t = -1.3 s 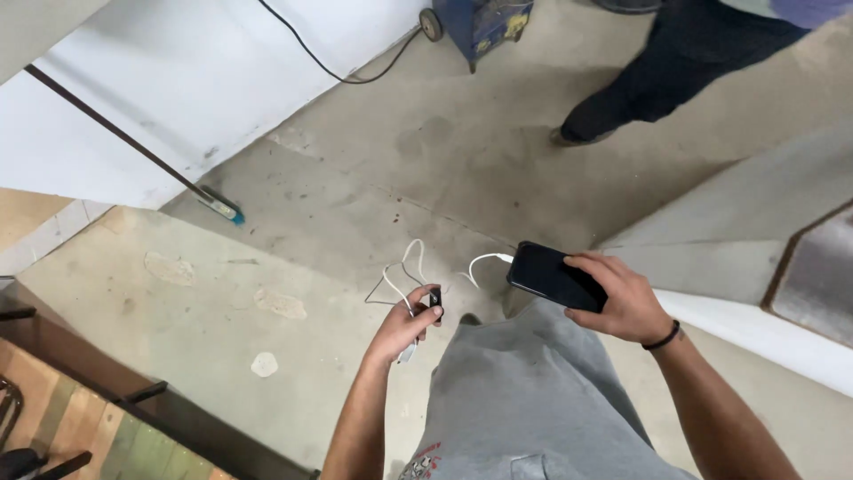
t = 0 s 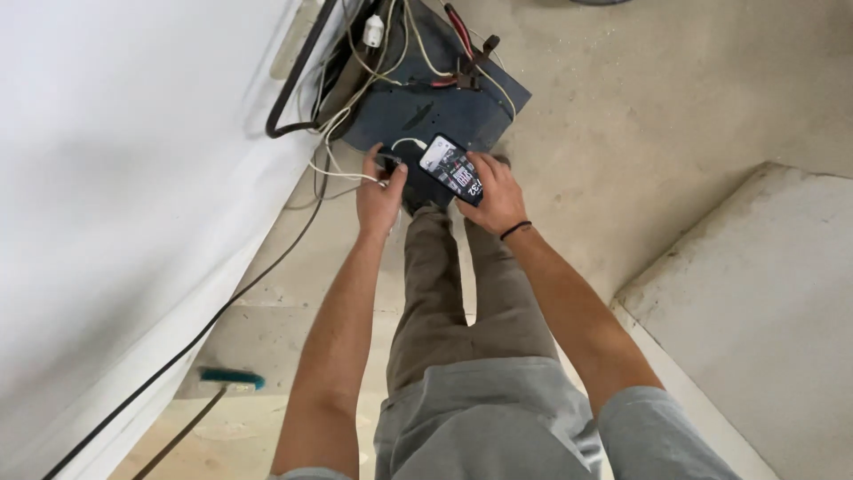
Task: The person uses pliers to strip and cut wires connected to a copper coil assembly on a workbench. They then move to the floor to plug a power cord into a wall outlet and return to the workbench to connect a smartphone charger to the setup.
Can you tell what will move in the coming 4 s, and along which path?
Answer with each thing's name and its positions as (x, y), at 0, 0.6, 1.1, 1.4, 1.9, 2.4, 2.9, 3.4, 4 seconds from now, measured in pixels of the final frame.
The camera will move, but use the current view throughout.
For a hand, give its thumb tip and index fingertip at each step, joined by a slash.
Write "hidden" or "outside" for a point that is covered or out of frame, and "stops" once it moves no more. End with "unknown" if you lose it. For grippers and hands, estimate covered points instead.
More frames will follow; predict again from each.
black smartphone: (453, 169) (432, 118) (434, 122) (434, 122) (434, 122) (434, 122) (434, 122) (434, 122) hidden
white charger with cable: hidden (402, 190) (359, 137) (346, 95) (313, 81) (314, 94) (314, 71) (298, 60) (297, 60)
small black earbud case: (388, 164) (375, 98) (375, 98) (375, 98) (375, 98) (375, 98) (375, 98) (375, 98) hidden
left hand: (403, 165)/(379, 144) (379, 146)/(383, 139) (331, 150)/(369, 151) (340, 126)/(367, 118) (322, 130)/(325, 124) (304, 97)/(307, 88) (307, 69)/(311, 68) (295, 59)/(304, 63) (350, 255)/(349, 251)
right hand: (458, 200)/(468, 150) (428, 186)/(418, 149) (357, 120)/(359, 100) (345, 94)/(345, 86) (307, 74)/(304, 64) (315, 69)/(327, 95) (318, 68)/(320, 63) (309, 61)/(313, 57) (311, 68)/(322, 50)

